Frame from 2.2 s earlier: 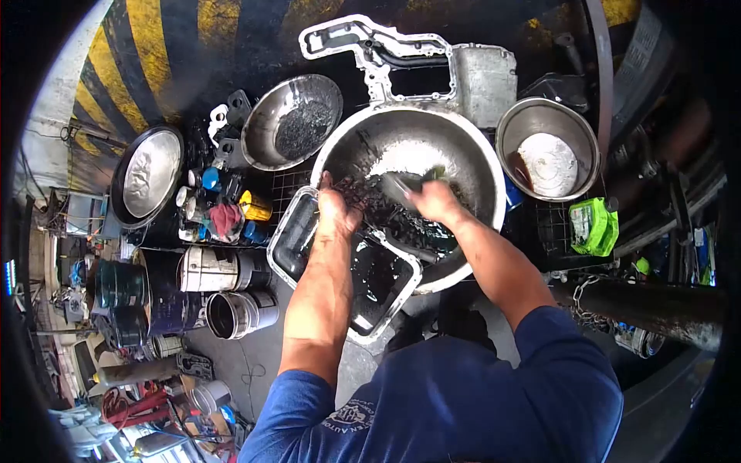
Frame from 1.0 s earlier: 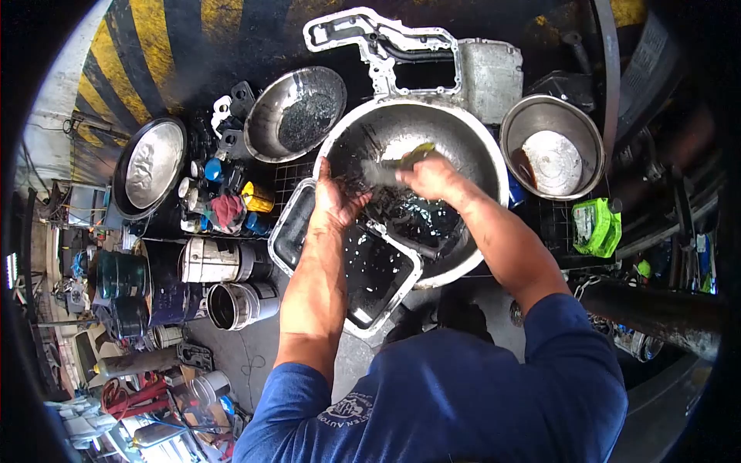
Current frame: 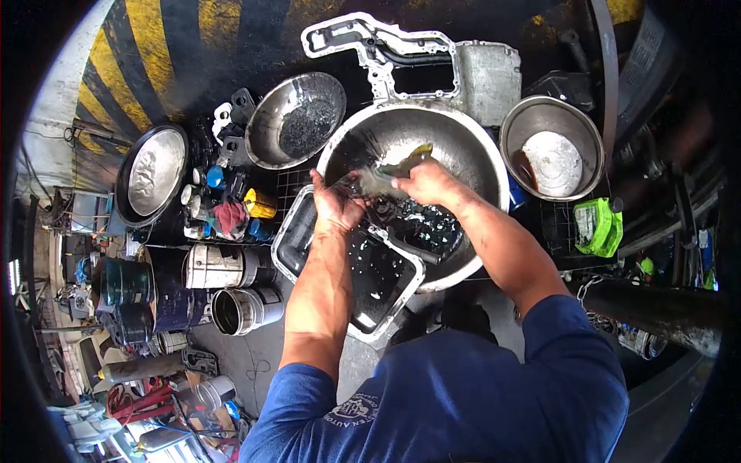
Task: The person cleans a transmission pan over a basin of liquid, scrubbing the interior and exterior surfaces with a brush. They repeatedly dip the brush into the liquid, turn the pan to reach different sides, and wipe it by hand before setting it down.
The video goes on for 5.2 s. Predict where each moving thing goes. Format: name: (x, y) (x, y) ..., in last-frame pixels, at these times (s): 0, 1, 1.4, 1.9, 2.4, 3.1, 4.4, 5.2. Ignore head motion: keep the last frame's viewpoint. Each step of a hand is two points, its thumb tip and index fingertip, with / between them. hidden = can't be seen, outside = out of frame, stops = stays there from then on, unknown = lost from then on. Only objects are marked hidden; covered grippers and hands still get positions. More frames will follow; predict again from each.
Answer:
paintbrush with yellow-green handle: (394, 172) (391, 171) (422, 206) (386, 172) (417, 204) (388, 166) (397, 175) (407, 167)
left hand: (313, 170)/(358, 164) (303, 172)/(342, 159) (297, 178)/(339, 164) (307, 167)/(353, 153) (315, 172)/(337, 163) (351, 180)/(354, 164) (362, 179)/(348, 161) (367, 189)/(361, 169)
right hand: (394, 183)/(403, 179) (390, 184)/(407, 185) (423, 211)/(437, 215) (386, 181)/(389, 177) (418, 214)/(434, 216) (382, 179)/(385, 175) (393, 185)/(401, 187) (403, 184)/(407, 185)

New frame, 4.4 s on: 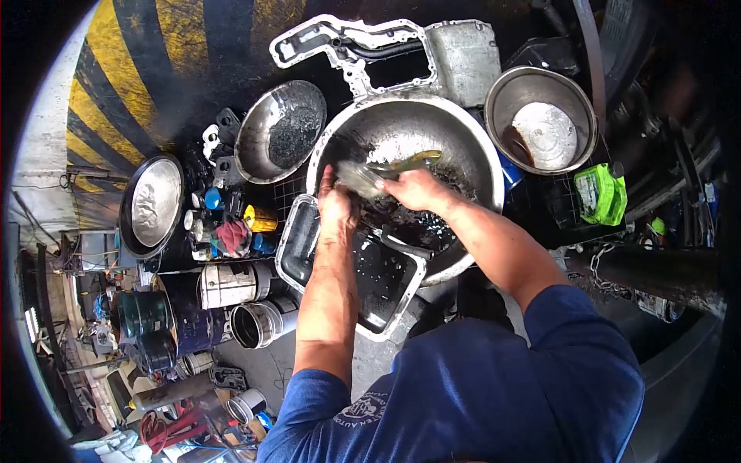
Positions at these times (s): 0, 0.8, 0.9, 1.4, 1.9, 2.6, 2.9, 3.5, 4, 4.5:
paintbrush with yellow-green handle: (382, 172) (390, 164) (383, 167) (421, 204) (393, 175) (390, 174) (398, 167) (413, 196) (367, 172) (397, 185)
left hand: (349, 182)/(333, 166) (355, 192)/(346, 172) (356, 191)/(345, 168) (347, 188)/(333, 171) (349, 196)/(319, 168) (353, 194)/(344, 178) (351, 196)/(346, 178) (336, 192)/(340, 186) (321, 174)/(341, 169) (339, 192)/(344, 186)
right hand: (379, 184)/(389, 183) (387, 182)/(393, 181) (380, 178)/(385, 176) (422, 207)/(438, 206) (395, 188)/(395, 176) (385, 189)/(395, 184) (393, 183)/(400, 180) (417, 201)/(433, 195) (365, 184)/(386, 188) (397, 194)/(418, 194)

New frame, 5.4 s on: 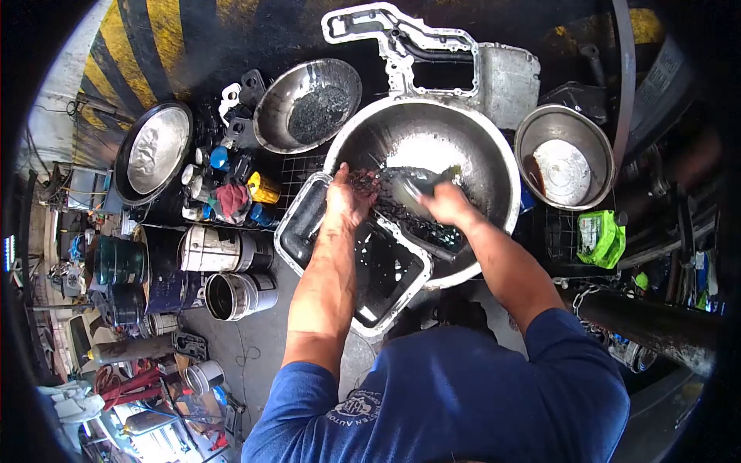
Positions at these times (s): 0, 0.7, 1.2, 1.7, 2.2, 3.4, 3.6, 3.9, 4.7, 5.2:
paintbrush with yellow-green handle: (421, 188) (436, 177) (473, 203) (472, 236) (451, 237) (430, 232) (437, 238) (436, 236) (424, 201) (403, 167)
handful of small metal bolts: (362, 183) (351, 185) (247, 196) hidden hidden hidden hidden hidden hidden hidden
handful of small metal bolts: hidden hidden hidden hidden hidden hidden hidden hidden (346, 214) (374, 183)
left hand: (343, 165)/(365, 169) (351, 180)/(350, 173) (255, 197)/(253, 196) (255, 183)/(252, 185) (289, 217)/(289, 216) (332, 274)/(329, 267) (336, 274)/(334, 267) (339, 280)/(337, 274) (342, 201)/(346, 200) (355, 154)/(388, 154)
right hand: (420, 201)/(434, 202) (423, 189)/(445, 194) (453, 208)/(471, 222) (455, 235)/(461, 229) (433, 239)/(443, 238) (423, 243)/(435, 258) (424, 241)/(431, 254) (421, 244)/(425, 248) (421, 212)/(435, 211) (403, 182)/(425, 192)

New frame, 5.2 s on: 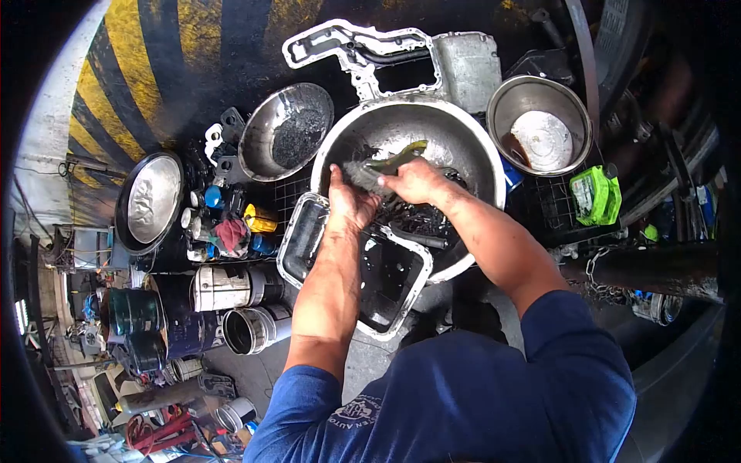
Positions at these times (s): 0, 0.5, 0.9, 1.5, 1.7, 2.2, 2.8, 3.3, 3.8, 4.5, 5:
paintbrush with yellow-green handle: (380, 168) (418, 183) (387, 165) (408, 158) (377, 173) (424, 197) (399, 171) (439, 216) (400, 160) (401, 156) (408, 188)
handful of small metal bolts: (357, 190) (354, 191) (361, 190) (358, 188) (347, 189) (349, 187) (344, 178) (343, 182) (343, 177) (354, 183) (346, 182)
left hand: (333, 166)/(364, 160) (353, 187)/(358, 177) (364, 186)/(365, 179) (342, 176)/(353, 173) (320, 169)/(355, 160) (348, 185)/(345, 174) (348, 178)/(343, 161) (343, 179)/(342, 168) (344, 177)/(349, 168) (356, 178)/(359, 172) (342, 175)/(341, 170)
right hand: (382, 182)/(406, 188) (417, 194)/(436, 197) (391, 179)/(406, 180) (397, 176)/(411, 179) (379, 186)/(391, 185) (428, 202)/(442, 202) (395, 177)/(404, 179) (443, 219)/(452, 217) (394, 179)/(404, 177) (391, 172)/(402, 178) (413, 193)/(427, 195)

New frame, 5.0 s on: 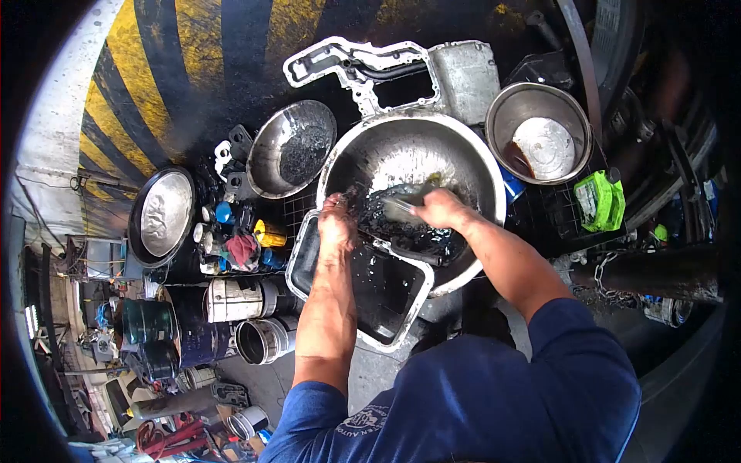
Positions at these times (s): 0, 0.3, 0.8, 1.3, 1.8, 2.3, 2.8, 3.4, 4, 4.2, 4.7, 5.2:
paintbrush with yellow-green handle: (408, 204) (424, 214) (388, 180) (407, 186) (393, 195) (387, 173) (401, 196) (386, 195) (420, 205) (379, 192) (437, 219) (384, 193)
handful of small metal bolts: (346, 200) (347, 201) (361, 210) (352, 199) (351, 198) (355, 207) (347, 206) (343, 206) (345, 204) (347, 204) (341, 211) (348, 216)
left hand: (343, 194)/(342, 189) (349, 203)/(348, 191) (361, 188)/(366, 180) (347, 195)/(351, 187) (345, 195)/(348, 187) (348, 196)/(353, 188) (338, 201)/(345, 194) (325, 189)/(349, 180) (324, 192)/(342, 193) (327, 184)/(355, 181) (318, 195)/(341, 198) (320, 191)/(357, 197)
right hand: (412, 210)/(427, 210) (424, 220)/(440, 219) (387, 192)/(399, 193) (400, 202)/(407, 200) (394, 202)/(404, 200) (374, 189)/(382, 185) (402, 208)/(421, 208) (387, 202)/(392, 197) (422, 213)/(434, 209) (380, 201)/(387, 196) (438, 225)/(452, 218) (386, 203)/(388, 192)

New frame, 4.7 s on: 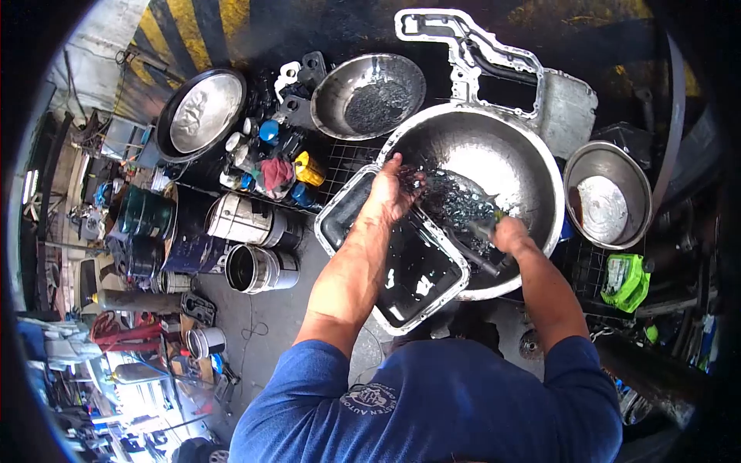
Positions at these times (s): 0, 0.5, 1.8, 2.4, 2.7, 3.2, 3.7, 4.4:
paintbrush with yellow-green handle: (489, 227) (462, 183) (489, 228) (463, 187) (488, 229) (474, 191) (486, 215) (491, 215)
handful of small metal bolts: (409, 179) (415, 188) (415, 184) (418, 196) (410, 195) (419, 197) (414, 198) (417, 188)
left hand: (394, 154)/(412, 167) (399, 152)/(430, 174) (410, 173)/(414, 169) (400, 157)/(438, 178) (396, 158)/(420, 180) (403, 158)/(433, 189) (404, 162)/(426, 189) (418, 179)/(416, 178)
right hand: (488, 233)/(501, 233) (462, 194)/(466, 183) (487, 230)/(500, 236) (463, 198)/(464, 190) (492, 235)/(500, 228) (472, 202)/(477, 197) (487, 222)/(498, 227) (487, 222)/(502, 223)

